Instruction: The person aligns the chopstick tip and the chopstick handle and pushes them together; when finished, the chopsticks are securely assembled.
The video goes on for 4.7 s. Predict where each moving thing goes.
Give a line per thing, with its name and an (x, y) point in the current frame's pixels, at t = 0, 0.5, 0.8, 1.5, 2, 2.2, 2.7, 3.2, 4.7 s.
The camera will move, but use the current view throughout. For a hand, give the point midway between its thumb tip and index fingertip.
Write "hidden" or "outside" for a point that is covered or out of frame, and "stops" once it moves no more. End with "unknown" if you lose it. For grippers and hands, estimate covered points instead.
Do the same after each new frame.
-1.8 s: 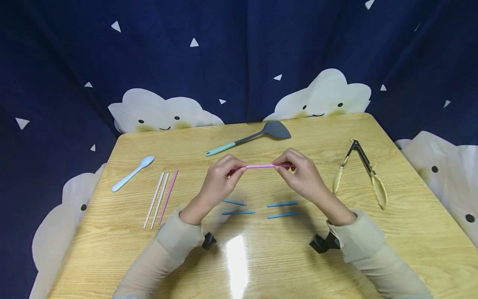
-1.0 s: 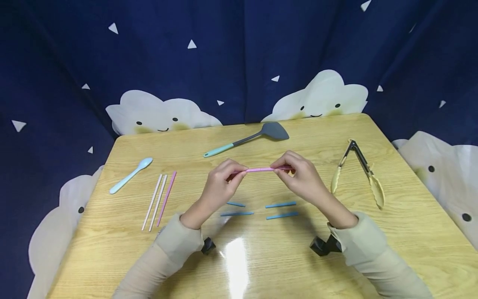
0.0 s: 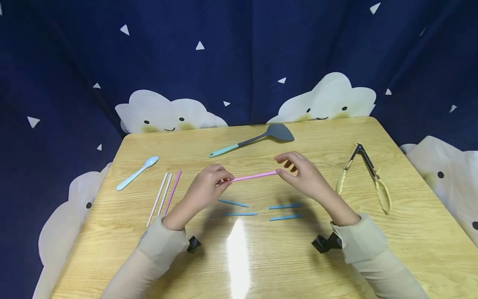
pink chopstick: (250, 177) (203, 174) (188, 180) (178, 193) stops
blue chopstick tip: (234, 203) (234, 203) (234, 203) (234, 203) (234, 203) (234, 203) (234, 203) (235, 204) (245, 168)
blue chopstick handle: (285, 207) (285, 207) (285, 207) (282, 206) (282, 197) (282, 192) (284, 182) (285, 174) (288, 165)
left hand: (234, 181) (198, 187) (185, 194) (176, 201) (174, 202) (176, 198) (222, 198) (237, 203) (245, 169)
right hand: (277, 166) (284, 187) (284, 199) (286, 206) (286, 199) (286, 193) (285, 182) (287, 174) (287, 165)

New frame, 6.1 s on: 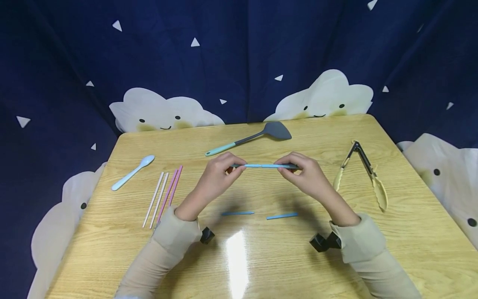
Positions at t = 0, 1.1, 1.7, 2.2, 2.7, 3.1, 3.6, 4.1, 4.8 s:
blue chopstick tip: (248, 166) (246, 168) (241, 173) (206, 174) (181, 186) (176, 194) (176, 197) (178, 199) (178, 203)
blue chopstick handle: (279, 166) (275, 167) (270, 170) (231, 156) (195, 161) (185, 173) (183, 176) stops
blue chopstick handle: (282, 217) (282, 217) (282, 217) (282, 217) (282, 217) (281, 216) (280, 209) (281, 182) (280, 172)
left hand: (248, 167) (248, 169) (242, 174) (208, 176) (185, 186) (178, 195) (179, 198) (179, 200) (219, 201)
right hand: (278, 167) (275, 168) (271, 170) (280, 177) (275, 209) (279, 217) (281, 210) (282, 184) (281, 173)

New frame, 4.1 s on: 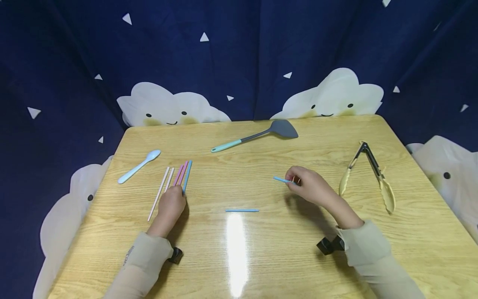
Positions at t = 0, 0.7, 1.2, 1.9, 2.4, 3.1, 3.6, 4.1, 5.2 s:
blue chopstick tip: (242, 211) (242, 211) (244, 211) (243, 180) (251, 170) (254, 169) (254, 168) (253, 168) (249, 171)
blue chopstick handle: (288, 181) (288, 171) (290, 171) (287, 171) (286, 167) (284, 167) (284, 166) (284, 167) (279, 169)
left hand: (184, 196) (224, 198) (245, 211) (244, 182) (248, 171) (251, 170) (253, 170) (253, 171) (248, 173)
right hand: (289, 183) (288, 172) (289, 171) (287, 171) (285, 168) (285, 167) (284, 168) (282, 169) (279, 169)

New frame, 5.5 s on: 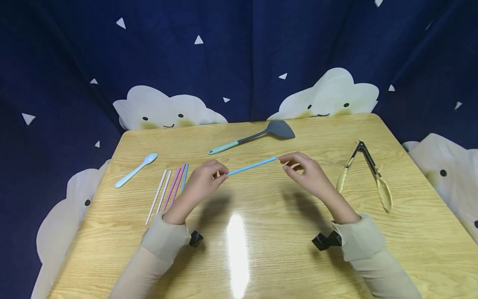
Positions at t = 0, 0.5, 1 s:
blue chopstick tip: (232, 173) (199, 181) (186, 185)
blue chopstick handle: (262, 163) (217, 159) (190, 169)
left hand: (230, 176) (201, 183) (187, 186)
right hand: (283, 163) (287, 170) (287, 173)

